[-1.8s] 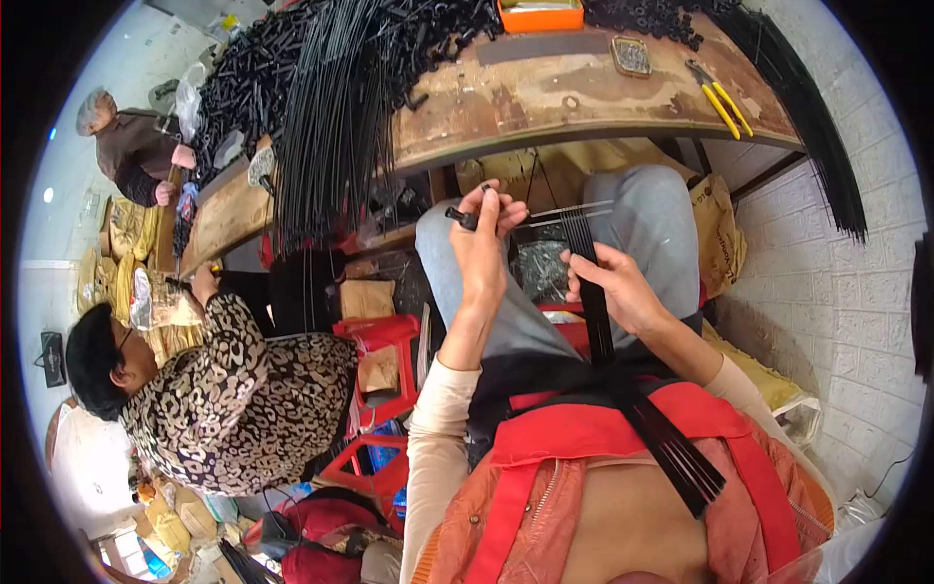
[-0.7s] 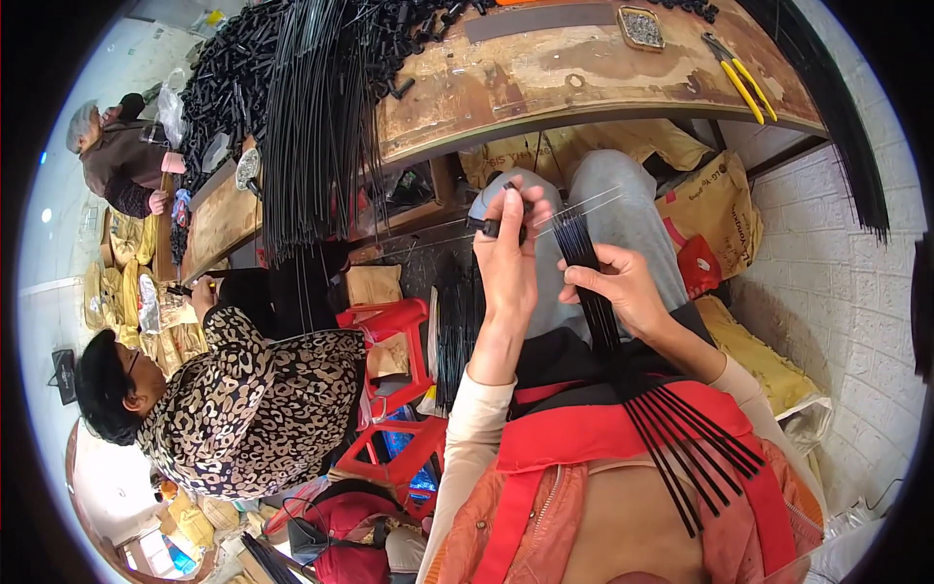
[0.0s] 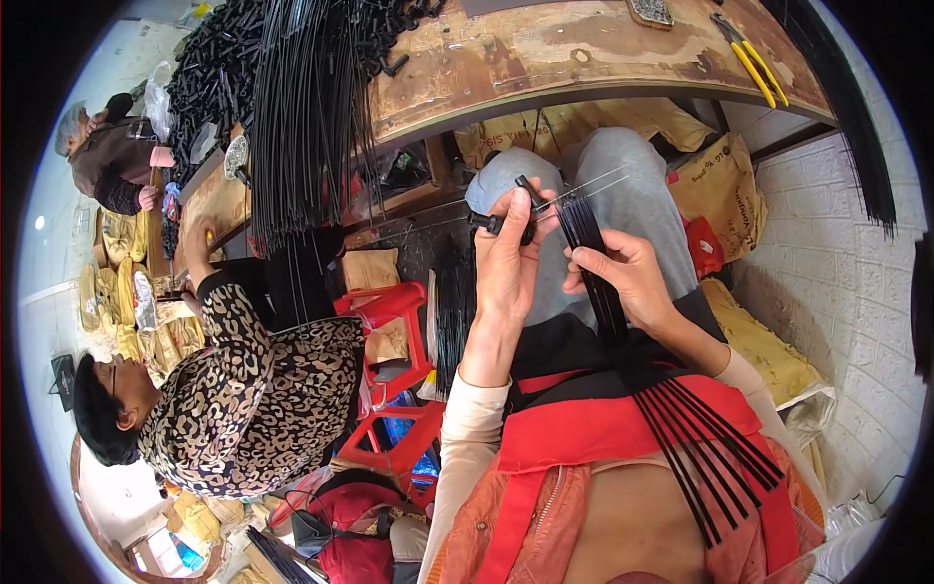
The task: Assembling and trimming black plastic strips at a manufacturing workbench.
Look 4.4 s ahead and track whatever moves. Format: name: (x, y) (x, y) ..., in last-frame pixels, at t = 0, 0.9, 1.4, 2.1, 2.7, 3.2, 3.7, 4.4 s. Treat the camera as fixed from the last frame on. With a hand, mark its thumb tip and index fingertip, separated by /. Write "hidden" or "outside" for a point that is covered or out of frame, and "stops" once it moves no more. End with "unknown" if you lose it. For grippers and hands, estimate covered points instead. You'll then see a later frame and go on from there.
black plastic flanged sleeve: (487, 223) (485, 221) (488, 224) (490, 247) (499, 243) (498, 240) (510, 244) (513, 247)
narrow black plastic tube cap: (528, 191) (528, 188) (534, 192) (538, 200) stops
left hand: (515, 196)/(531, 186) (518, 194)/(526, 180) (526, 199)/(532, 186) (522, 219)/(520, 204) (544, 230)/(531, 229) (544, 229)/(529, 203) (541, 227)/(558, 212) (538, 228)/(560, 220)

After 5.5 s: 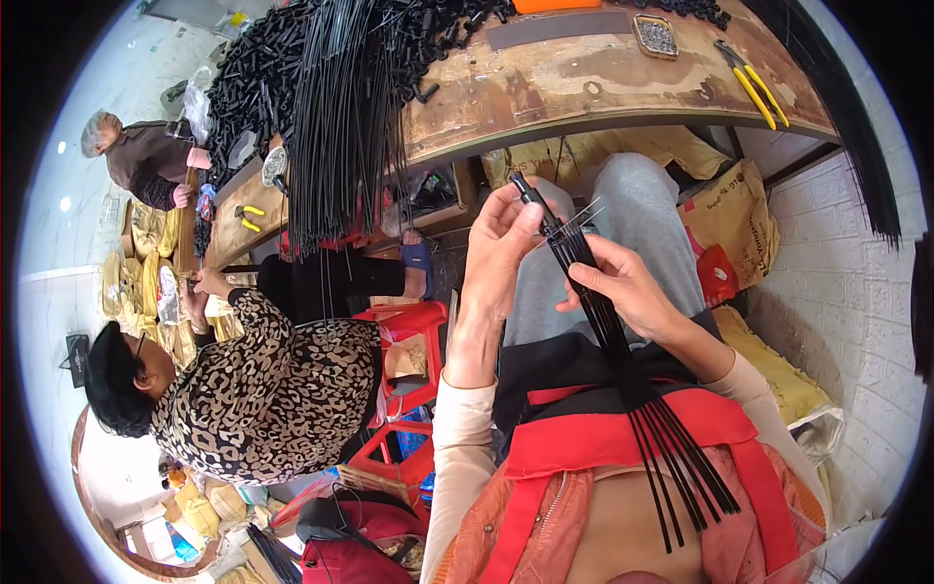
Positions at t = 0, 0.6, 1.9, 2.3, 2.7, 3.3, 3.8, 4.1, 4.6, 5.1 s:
bundle of thin black ribs threaded with wire: (610, 336) (613, 342) (618, 344) (618, 342) (618, 343) (612, 332) (570, 278) (557, 261) (557, 258) (559, 268)
black plastic flanged sleeve: (533, 201) (540, 202) (541, 207) (552, 204) (546, 207) (546, 193) (508, 187) (492, 178) (480, 175) (488, 186)
left hand: (533, 204)/(538, 187) (542, 205)/(534, 194) (552, 243)/(512, 189) (558, 238)/(547, 188) (555, 243)/(533, 189) (554, 234)/(541, 201) (522, 228)/(515, 202) (489, 200)/(488, 180) (492, 198)/(497, 176) (497, 206)/(502, 184)
right hand: (575, 267)/(562, 262) (577, 268)/(563, 258) (583, 265)/(565, 256) (589, 260)/(571, 260) (591, 263)/(566, 254) (583, 250)/(561, 245) (555, 241)/(546, 229) (541, 231)/(534, 227) (537, 224)/(526, 223) (548, 233)/(529, 233)

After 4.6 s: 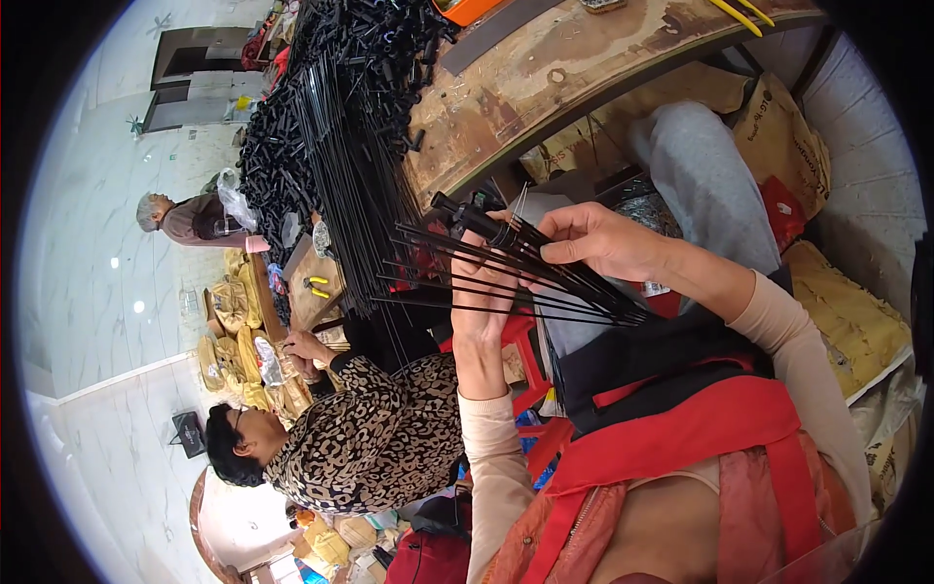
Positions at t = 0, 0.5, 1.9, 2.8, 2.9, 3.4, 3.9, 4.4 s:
bundle of thin black ribs threaded with wire: (576, 277) (583, 285) (572, 290) (577, 296) (578, 295) (583, 308) (570, 283) (565, 235)
yellow-handled cutting pliers: (737, 12) (737, 12) (737, 12) (737, 12) (737, 12) (737, 12) (737, 12) outside
black plastic flanged sleeve: (477, 222) (488, 230) (498, 217) (506, 235) (507, 233) (511, 249) (517, 259) (528, 181)
left hand: (496, 240)/(497, 214) (505, 244)/(506, 218) (557, 237)/(542, 230) (558, 253)/(558, 239) (557, 253)/(555, 240) (554, 262)/(564, 252) (560, 257)/(583, 256) (569, 208)/(589, 216)
right hand: (545, 253)/(536, 253) (559, 257)/(543, 261) (566, 261)/(572, 249) (573, 262)/(569, 263) (574, 260)/(567, 263) (572, 270)/(539, 271) (639, 227)/(624, 227) outside

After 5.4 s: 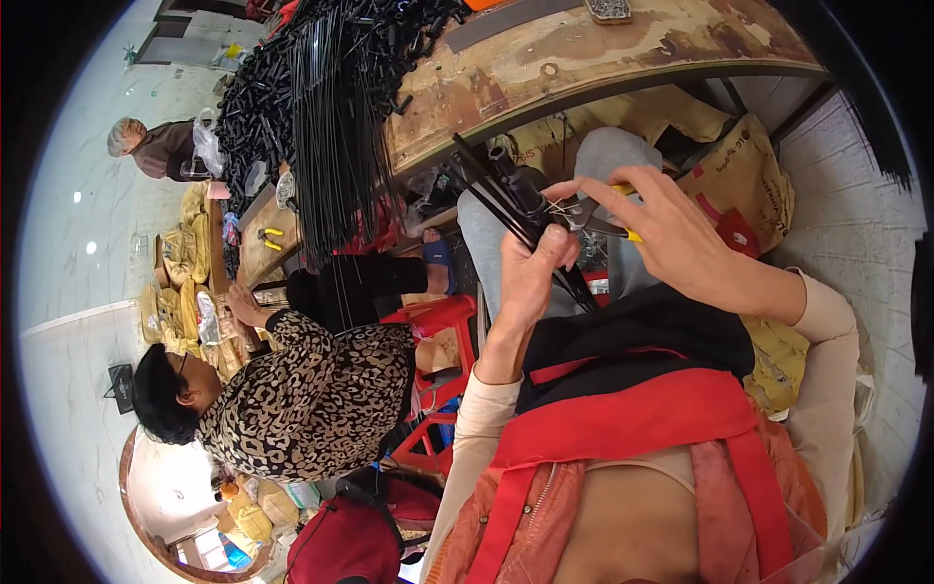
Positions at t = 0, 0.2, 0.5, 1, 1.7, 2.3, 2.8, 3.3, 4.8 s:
yellow-handled cutting pliers: (613, 213) (617, 209) (622, 229) (641, 264) (637, 232) (623, 267) (628, 268) (617, 232) (617, 201)
black plastic flanged sleeve: (521, 188) (520, 189) (521, 190) (552, 207) (532, 198) (535, 204) (536, 203) (526, 185) (521, 186)
left hand: (561, 223)/(568, 188) (564, 230)/(567, 187) (563, 232)/(569, 190) (584, 247)/(592, 204) (569, 237)/(581, 192) (564, 246)/(582, 205) (570, 245)/(572, 237) (557, 214)/(562, 195) (563, 220)/(567, 233)
right hand: (644, 225)/(591, 184) (650, 213)/(592, 174) (644, 226)/(592, 194) (645, 293)/(626, 269) (659, 271)/(652, 225) (632, 243)/(674, 290) (639, 247)/(672, 294) (636, 241)/(606, 202) (661, 196)/(604, 156)

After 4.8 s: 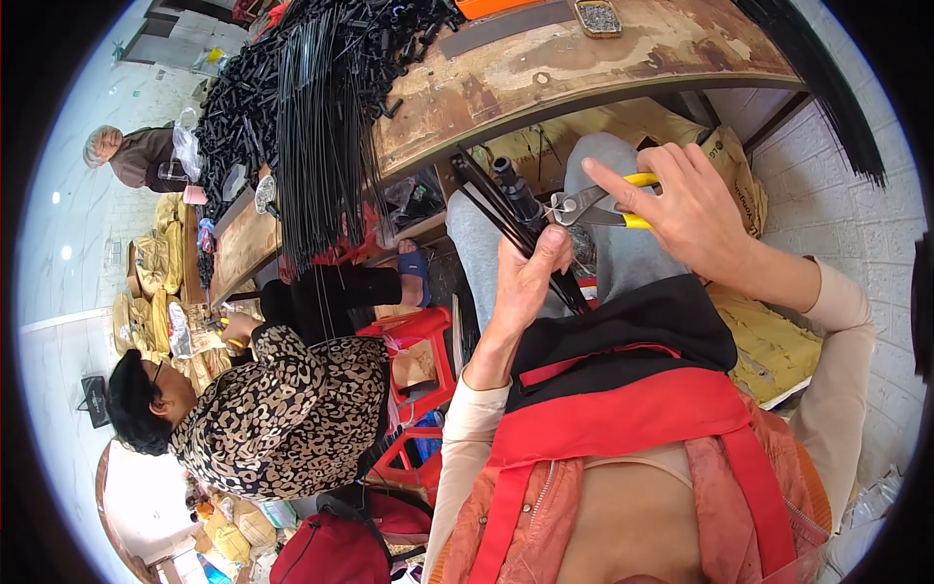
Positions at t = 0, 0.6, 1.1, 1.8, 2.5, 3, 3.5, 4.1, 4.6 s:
bundle of thin black ribs threaded with wire: (534, 248) (546, 236) (541, 244) (546, 255) (528, 252) (542, 263) (536, 234) (522, 254) (514, 278)
yellow-handled cutting pliers: (617, 203) (632, 195) (627, 211) (642, 269) (617, 249) (642, 270) (614, 36) (609, 11) (614, 50)
black plastic flanged sleeve: (517, 191) (539, 178) (531, 183) (551, 203) (520, 204) (537, 223) (515, 179) (500, 202) (496, 226)
left hand: (559, 225)/(560, 238) (576, 224)/(570, 220) (563, 216)/(567, 191) (568, 246)/(589, 215) (548, 238)/(557, 225) (564, 259)/(567, 240) (550, 206)/(553, 205) (538, 225)/(541, 225) (535, 249)/(539, 247)
right hand: (650, 202)/(599, 162) (661, 216)/(637, 168) (653, 236)/(634, 192) (664, 308)/(643, 321) (618, 268)/(619, 264) (629, 290)/(649, 308) (644, 36)/(632, 29) (622, 23)/(614, 16) (587, 49)/(586, 54)

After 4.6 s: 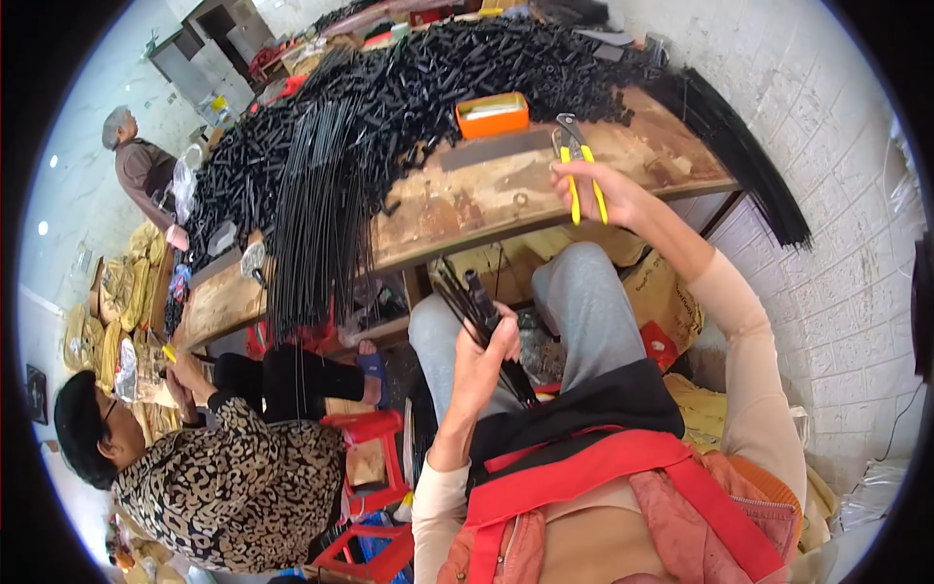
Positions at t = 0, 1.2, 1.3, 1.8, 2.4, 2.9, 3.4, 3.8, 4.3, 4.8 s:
bundle of thin black ribs threaded with wire: (492, 343) (521, 342) (520, 341) (505, 342) (518, 341) (510, 344) (512, 311) (420, 291) (569, 280) (584, 302)
yellow-handled cutting pliers: (579, 166) (568, 277) (568, 278) (601, 328) (603, 327) (585, 329) (576, 279) (629, 179) (633, 162) (633, 162)
black plastic flanged sleeve: (480, 299) (509, 290) (507, 289) (492, 292) (519, 298) (506, 295) (506, 264) (375, 250) hidden hidden
left hand: (511, 319)/(513, 319) (509, 312)/(533, 284) (508, 309)/(533, 284) (495, 308)/(536, 300) (512, 318)/(546, 318) (500, 310)/(530, 308) (498, 273)/(536, 280) (379, 254)/(405, 246) (374, 274)/(401, 263) (551, 317)/(562, 316)
right hand: (560, 165)/(558, 169) (543, 305)/(525, 302) (540, 307)/(526, 305) (592, 337)/(598, 340) (602, 343)/(587, 332) (580, 339)/(605, 354) (576, 306)/(587, 294) (621, 195)/(630, 178) (648, 297)/(630, 253) (586, 333)/(592, 310)

